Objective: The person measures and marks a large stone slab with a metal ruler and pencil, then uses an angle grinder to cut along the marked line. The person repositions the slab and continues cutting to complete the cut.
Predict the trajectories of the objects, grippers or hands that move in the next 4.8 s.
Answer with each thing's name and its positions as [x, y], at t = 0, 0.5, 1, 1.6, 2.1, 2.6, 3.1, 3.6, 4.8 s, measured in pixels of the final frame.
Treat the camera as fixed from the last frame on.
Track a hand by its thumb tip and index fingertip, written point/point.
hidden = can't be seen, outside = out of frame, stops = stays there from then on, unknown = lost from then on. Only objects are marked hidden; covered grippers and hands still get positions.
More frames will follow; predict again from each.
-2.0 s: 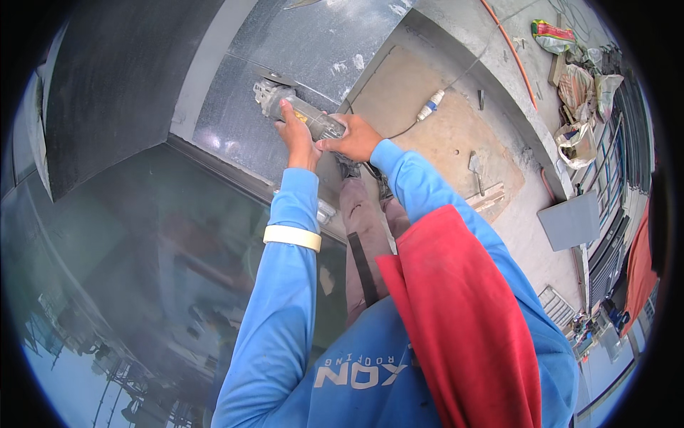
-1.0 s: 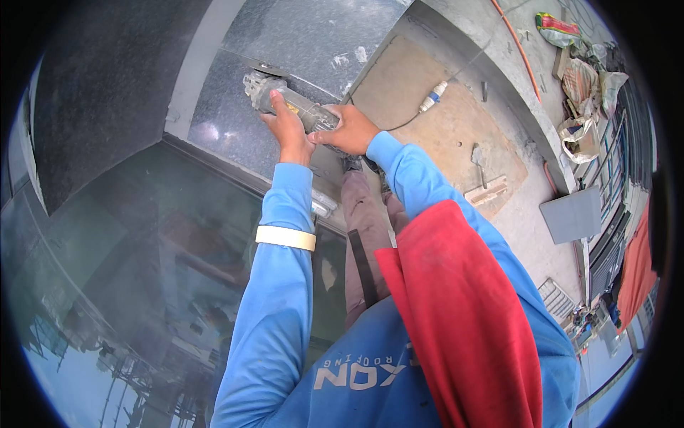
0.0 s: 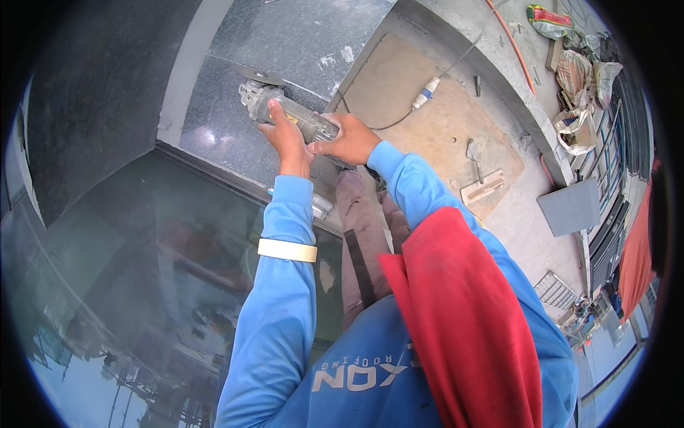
grey angle grinder: [287, 111] [275, 103] [285, 110] [293, 115] [279, 105] [294, 113] [295, 110] [287, 106] [298, 113]
left hand: [269, 100]/[268, 111] [256, 94]/[257, 105] [269, 100]/[267, 111] [276, 103]/[272, 115] [263, 94]/[262, 108] [279, 104]/[272, 119] [279, 102]/[269, 116] [273, 97]/[263, 110] [283, 102]/[271, 117]
right hand: [310, 149]/[312, 123] [296, 137]/[301, 121] [308, 146]/[310, 121] [315, 151]/[318, 123] [301, 140]/[305, 121] [318, 152]/[321, 127] [319, 149]/[318, 129] [311, 142]/[312, 126] [321, 150]/[320, 131]

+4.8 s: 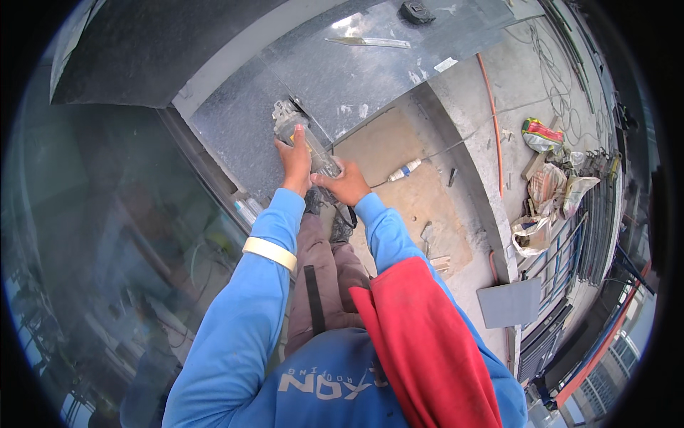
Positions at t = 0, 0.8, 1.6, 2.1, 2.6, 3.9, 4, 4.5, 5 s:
grey angle grinder: [305, 140] [307, 144] [307, 144] [300, 133] [309, 146] [309, 148] [313, 153] [306, 138] [312, 153]
right hand: [312, 177]/[315, 163] [314, 181]/[317, 168] [315, 182]/[319, 169] [309, 171]/[314, 159] [319, 185]/[322, 171] [316, 184]/[321, 167] [321, 190]/[325, 171] [314, 178]/[319, 164] [322, 191]/[326, 173]

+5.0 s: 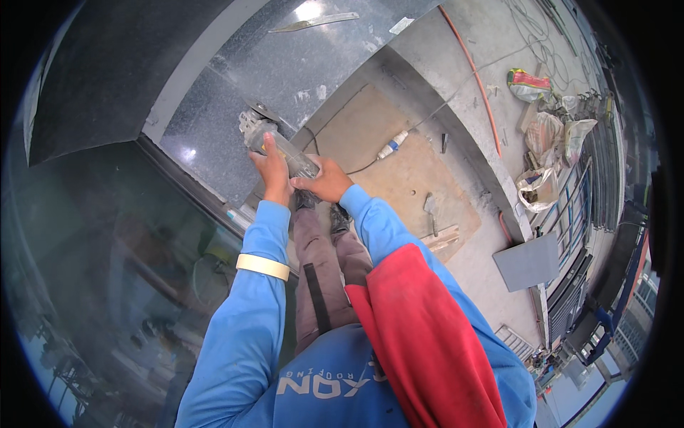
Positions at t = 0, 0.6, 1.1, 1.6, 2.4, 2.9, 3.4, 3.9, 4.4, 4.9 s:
right hand: [293, 184]/[297, 164] [297, 190]/[301, 170] [284, 175]/[289, 160] [289, 181]/[292, 164] [287, 180]/[290, 165] [299, 190]/[301, 173] [295, 187]/[298, 172] [292, 181]/[294, 165] [303, 192]/[306, 176] [301, 191]/[302, 173]

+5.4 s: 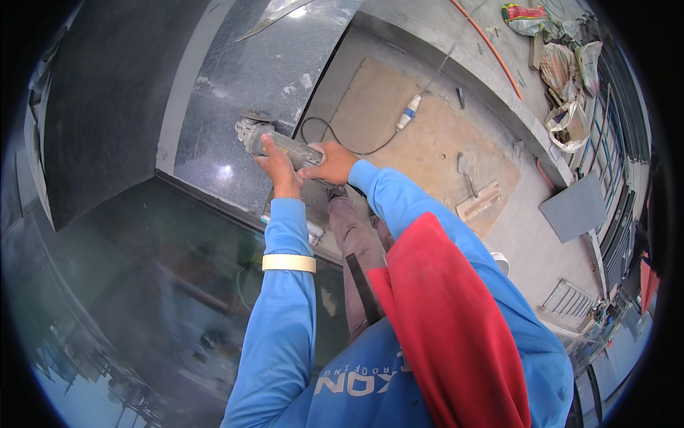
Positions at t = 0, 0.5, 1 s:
grey angle grinder: [279, 144] [286, 150] [290, 154]
left hand: [264, 136]/[261, 146] [272, 142]/[268, 153] [275, 144]/[271, 157]
right hand: [302, 176]/[305, 162] [309, 185]/[310, 164] [315, 189]/[316, 167]

